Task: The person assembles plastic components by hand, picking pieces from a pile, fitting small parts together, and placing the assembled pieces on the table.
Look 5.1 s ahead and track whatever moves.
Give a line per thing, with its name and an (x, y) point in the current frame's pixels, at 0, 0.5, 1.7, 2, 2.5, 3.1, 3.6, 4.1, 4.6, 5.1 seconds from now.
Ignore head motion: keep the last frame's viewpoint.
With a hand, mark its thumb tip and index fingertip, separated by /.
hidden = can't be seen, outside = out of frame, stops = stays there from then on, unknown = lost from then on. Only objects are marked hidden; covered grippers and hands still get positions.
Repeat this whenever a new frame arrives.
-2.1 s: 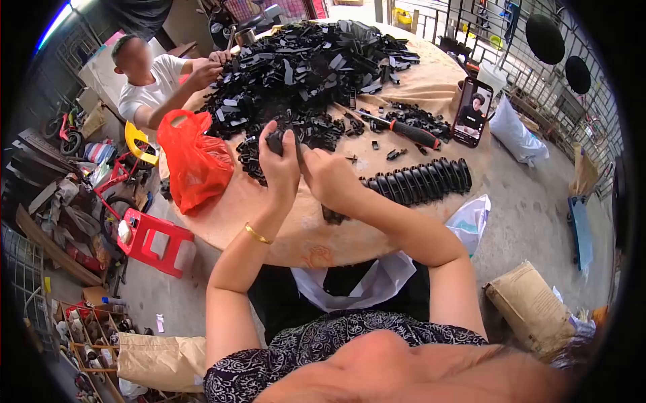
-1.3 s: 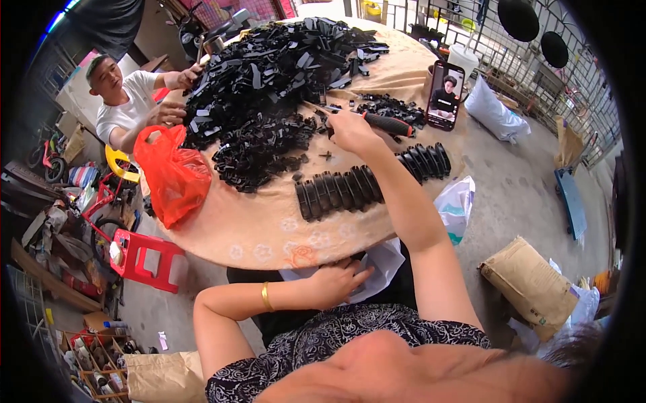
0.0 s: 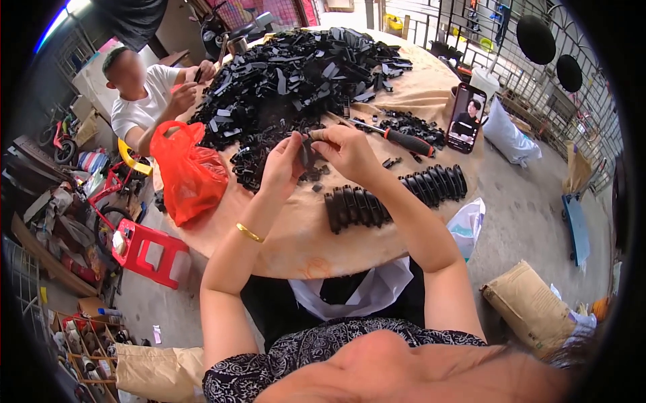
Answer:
black plastic shell: (306, 153) (304, 165) (312, 180) (273, 152) (283, 153) (283, 157) (268, 150) (279, 155) (292, 161) (278, 153)
black plastic shell: (332, 213) (332, 213) (325, 201) (294, 159) (309, 161) (302, 166) (287, 166) (294, 175) (301, 185) (290, 175)
black plastic shell: (341, 208) (341, 208) (341, 208) (341, 208) (341, 208) (341, 208) (341, 208) (341, 206) (317, 178) (312, 165)
left hand: (293, 133)/(306, 137) (299, 137)/(299, 141) (328, 188)/(319, 177) (294, 148)/(297, 141) (304, 148)/(307, 149) (300, 143)/(300, 143) (281, 135)/(285, 139) (350, 210)/(331, 196) (317, 160)/(318, 156) (296, 144)/(305, 144)
right hand: (320, 146)/(315, 138) (318, 165)/(320, 160) (328, 149)/(333, 136) (313, 153)/(308, 139) (324, 151)/(317, 141) (313, 169)/(316, 163) (313, 171)/(313, 166) (327, 157)/(322, 152) (321, 145)/(317, 139) (319, 144)/(311, 136)

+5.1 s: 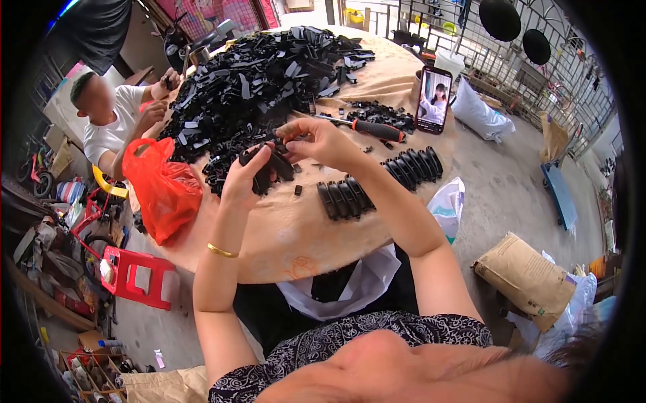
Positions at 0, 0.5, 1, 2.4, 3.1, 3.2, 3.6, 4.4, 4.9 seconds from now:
black plastic shell: (282, 165) (277, 164) (268, 168) hidden hidden hidden hidden hidden hidden
black plastic shell: (327, 200) (327, 200) (327, 200) (327, 200) (319, 193) (311, 192) (285, 158) (276, 167) (267, 168)
left hand: (265, 147)/(273, 145) (261, 143)/(272, 141) (260, 143)/(268, 142) (348, 314)/(357, 300) (331, 203)/(312, 186) (323, 188)/(307, 174) (268, 137)/(282, 141) (268, 139)/(276, 149) (249, 140)/(261, 146)
right hand: (287, 144)/(279, 137) (287, 150)/(279, 138) (283, 155)/(280, 146) (323, 138)/(317, 133) (316, 136)/(318, 129) (305, 132)/(307, 125) (292, 144)/(288, 138) (287, 168)/(287, 160) (287, 167)/(278, 161)

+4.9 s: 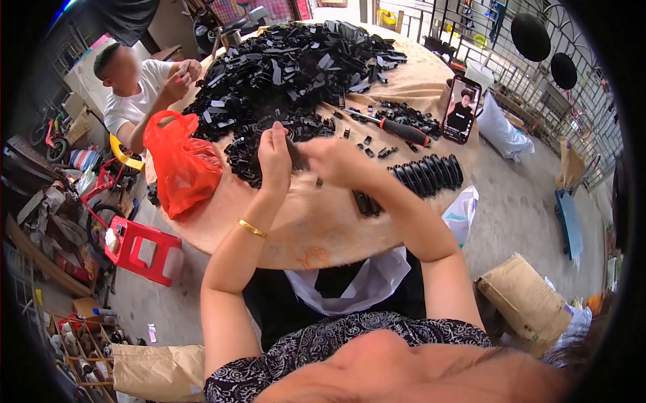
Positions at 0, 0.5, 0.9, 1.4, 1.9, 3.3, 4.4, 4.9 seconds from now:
black plastic shell: (362, 203) (354, 188) (301, 148) (302, 152) (301, 155) hidden hidden hidden
black plastic shell: hidden hidden (372, 202) (372, 202) (372, 202) (374, 190) (307, 150) (305, 149)
left hand: (278, 124)/(288, 131) (367, 202)/(349, 180) (297, 125)/(306, 134) (296, 125)/(305, 140) (294, 127)/(303, 140) (375, 199)/(357, 181) (297, 122)/(306, 124) (295, 119)/(304, 124)
right hand: (313, 155)/(305, 148) (348, 138)/(344, 134) (318, 143)/(318, 132) (319, 141)/(312, 132) (311, 147)/(307, 133) (340, 148)/(335, 138) (313, 129)/(319, 126) (315, 129)/(322, 127)

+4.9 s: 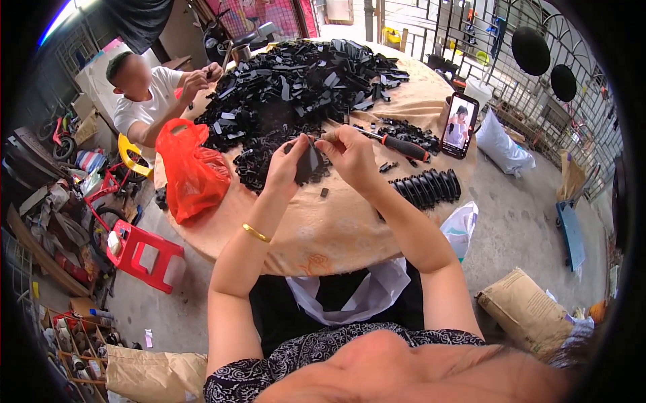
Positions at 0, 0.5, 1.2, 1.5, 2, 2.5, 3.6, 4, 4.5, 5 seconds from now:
black plastic shell: (310, 161) (310, 161) (306, 165) (374, 289) hidden hidden hidden hidden hidden hidden
row of black plastic shells: (424, 189) (424, 189) (424, 189) (407, 194) (369, 197) (332, 198) (322, 192) stops
black plastic shell: hidden hidden hidden (374, 201) (336, 202) (290, 205) (302, 166) (303, 174) (298, 178) hidden
left hand: (301, 134)/(310, 140) (305, 138)/(303, 135) (300, 140)/(304, 140) (370, 293)/(385, 283) (357, 254)/(363, 217) (300, 206)/(293, 183) (290, 139)/(305, 150) (296, 143)/(300, 152) (288, 144)/(290, 153) (280, 190)/(274, 193)
right hand: (319, 143)/(326, 143) (319, 165)/(321, 159) (366, 181)/(369, 158) (428, 186)/(439, 167) (370, 209)/(382, 177) (373, 170)/(366, 157) (314, 158)/(308, 148) (314, 175)/(315, 167) (314, 193)/(311, 184) (333, 164)/(329, 157)

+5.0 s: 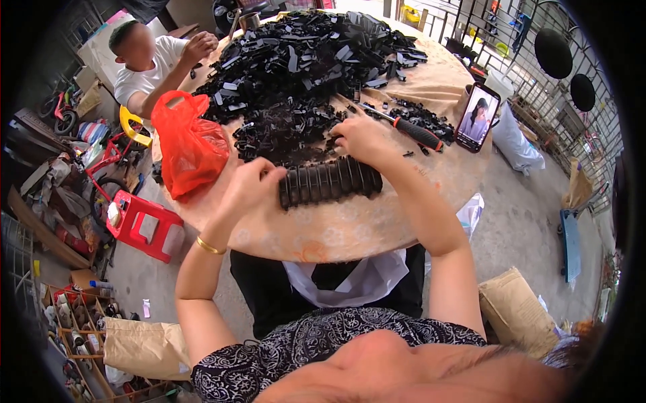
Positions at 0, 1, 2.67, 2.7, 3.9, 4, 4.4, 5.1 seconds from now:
black plastic shell: (284, 189) (310, 143) hidden hidden (291, 127) (290, 127) (287, 125) hidden
black plastic shell: (294, 188) (294, 188) (288, 187) (288, 187) (307, 149) (307, 149) (304, 150) (372, 286)
left hand: (280, 168)/(273, 170) (306, 117)/(316, 130) (296, 184)/(282, 181) (298, 185)/(284, 181) (304, 119)/(306, 122) (307, 121)/(306, 120) (306, 121)/(300, 119) (362, 297)/(377, 276)
right hand: (338, 143)/(334, 134) (326, 128)/(328, 121) (318, 155)/(316, 146) (319, 153)/(317, 144) (320, 141)/(319, 133) (320, 146)/(320, 138) (320, 161)/(321, 156) (346, 120)/(347, 114)

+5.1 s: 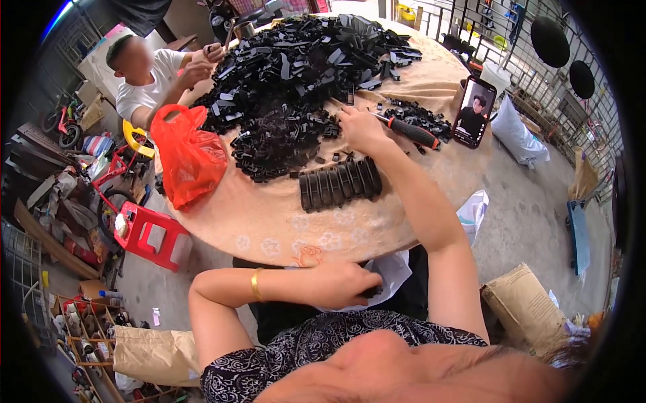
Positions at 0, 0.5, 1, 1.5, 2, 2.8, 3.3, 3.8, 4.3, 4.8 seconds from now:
black plastic shell: (305, 191) (303, 192) (297, 152) (299, 156) (301, 163) (291, 171) (285, 176) (292, 181) hidden hidden
black plastic shell: (315, 190) (315, 190) (315, 190) (315, 190) (315, 190) (314, 190) (296, 162) (299, 161) (274, 148) (298, 156)
left hand: (362, 301)/(377, 279) (313, 192)/(299, 180) (289, 128)/(297, 132) (287, 124)/(301, 135) (288, 132)/(300, 146) (325, 191)/(311, 176) (294, 138)/(301, 142) (300, 138)/(307, 143) (273, 122)/(284, 124) (295, 134)/(304, 134)
right hand: (342, 124)/(343, 118) (345, 127)/(351, 124) (311, 145)/(310, 135) (311, 150)/(310, 141) (314, 169)/(316, 165) (342, 137)/(351, 133) (311, 150)/(302, 140) (314, 155)/(307, 143) (297, 198)/(295, 194) (317, 154)/(322, 152)

